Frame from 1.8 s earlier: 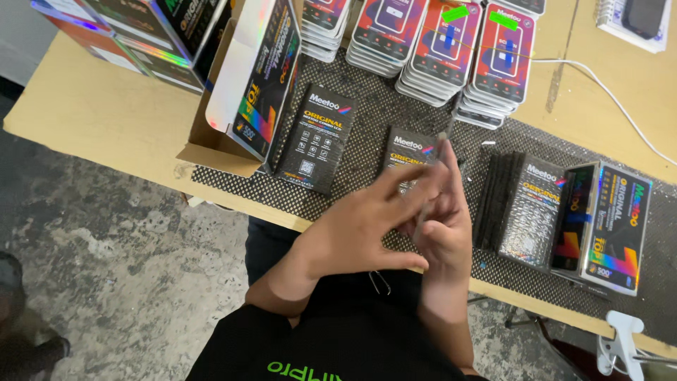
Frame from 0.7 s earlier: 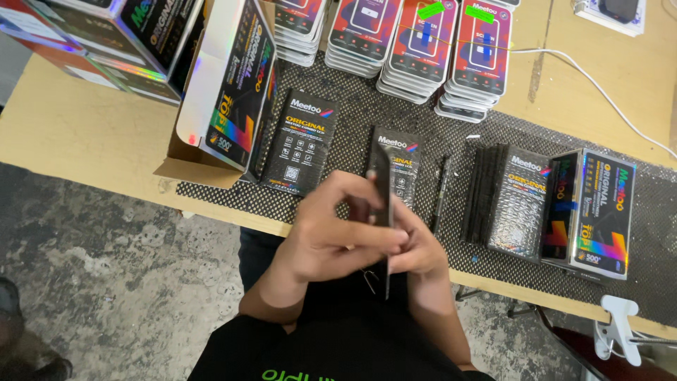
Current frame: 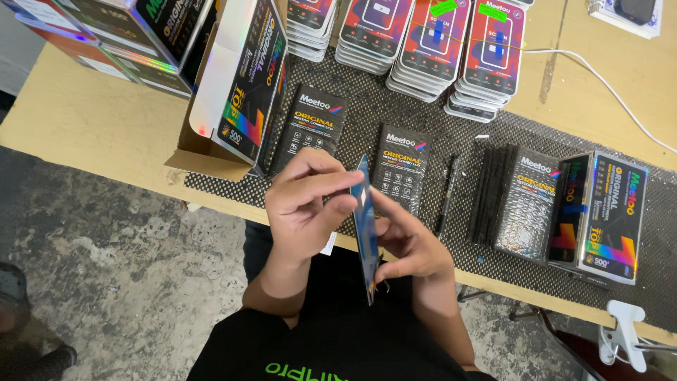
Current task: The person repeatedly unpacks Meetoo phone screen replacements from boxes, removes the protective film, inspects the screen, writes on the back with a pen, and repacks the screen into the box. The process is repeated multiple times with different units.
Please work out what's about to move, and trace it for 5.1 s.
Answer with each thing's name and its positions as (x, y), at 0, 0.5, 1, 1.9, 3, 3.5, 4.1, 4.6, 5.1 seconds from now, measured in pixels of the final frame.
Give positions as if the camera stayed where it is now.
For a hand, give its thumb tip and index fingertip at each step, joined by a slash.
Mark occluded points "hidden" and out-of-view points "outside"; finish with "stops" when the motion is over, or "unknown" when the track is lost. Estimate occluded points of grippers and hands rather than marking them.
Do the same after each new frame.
black phone screen with blue back: (366, 231) (461, 155) (463, 184) (482, 167) (435, 101) (444, 138) (432, 154) (430, 157) (422, 150)
clear printed Meetoo protective film: hidden hidden hidden (482, 167) (402, 197) (442, 227) (408, 220) (404, 217) (397, 203)
left hand: (358, 206)/(359, 182) (404, 208)/(431, 216) (399, 187)/(401, 181) (403, 215)/(407, 203) (398, 188)/(387, 181) (378, 202)/(381, 174) (354, 176)/(351, 136) (352, 174)/(352, 136) (349, 164)/(347, 127)
right hand: (376, 291)/(369, 194) (426, 215)/(460, 146) (502, 190)/(511, 147) (561, 170)/(565, 160) (421, 273)/(428, 265) (525, 243)/(531, 241) (480, 238)/(480, 236) (473, 241)/(473, 238) (467, 233)/(466, 229)

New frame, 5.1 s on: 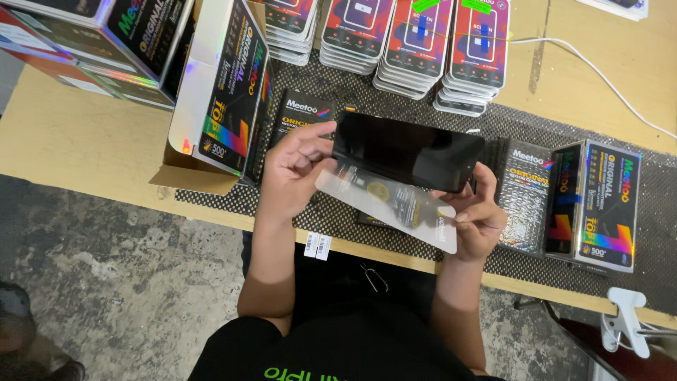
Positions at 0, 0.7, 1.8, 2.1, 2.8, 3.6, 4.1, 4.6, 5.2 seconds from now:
black phone screen with blue back: (408, 150) (408, 155) (407, 167) (402, 170) (397, 182) (394, 195) (393, 195) (397, 197) (391, 214)
clear printed Meetoo protective film: (388, 204) (390, 203) (405, 171) (402, 175) (400, 178) (394, 195) (393, 195) (399, 183) (408, 203)
left hand: (336, 168)/(332, 131) (337, 169)/(333, 132) (335, 174)/(340, 133) (336, 183)/(346, 134) (344, 162)/(352, 159) (332, 170)/(339, 169) (330, 167)/(340, 167) (343, 175)/(347, 175) (354, 190)/(360, 192)
right hand: (459, 230)/(458, 226) (459, 228)/(459, 225) (462, 214)/(468, 211) (463, 221)/(464, 219) (463, 191)/(465, 191) (496, 205)/(505, 206) (460, 232)/(465, 230) (472, 192)/(471, 198) (489, 212)/(487, 214)

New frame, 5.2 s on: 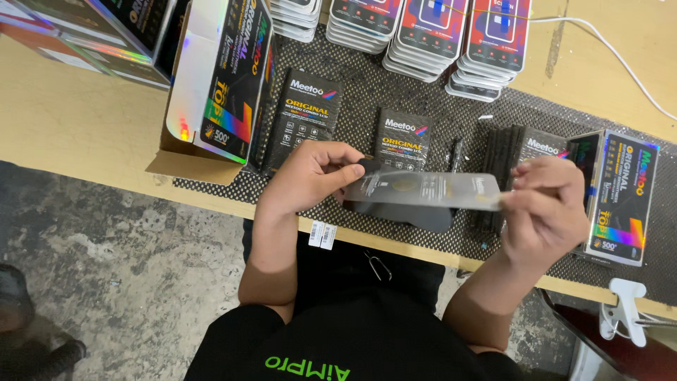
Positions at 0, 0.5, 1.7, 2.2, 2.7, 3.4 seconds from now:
black phone screen with blue back: (402, 201) (403, 160) (405, 103) (428, 114) (433, 123) (418, 117)
clear printed Meetoo protective film: (421, 189) (405, 160) (405, 103) (428, 112) (433, 121) (418, 115)
left hand: (363, 175)/(370, 177) (350, 151)/(355, 147) (379, 181)/(374, 134) (398, 185)/(401, 151) (396, 190)/(400, 162) (388, 187)/(392, 154)
right hand: (508, 201)/(505, 203) (496, 210)/(495, 211) (395, 187)/(397, 144) (405, 177)/(405, 163) (428, 175)/(409, 169) (398, 186)/(393, 165)

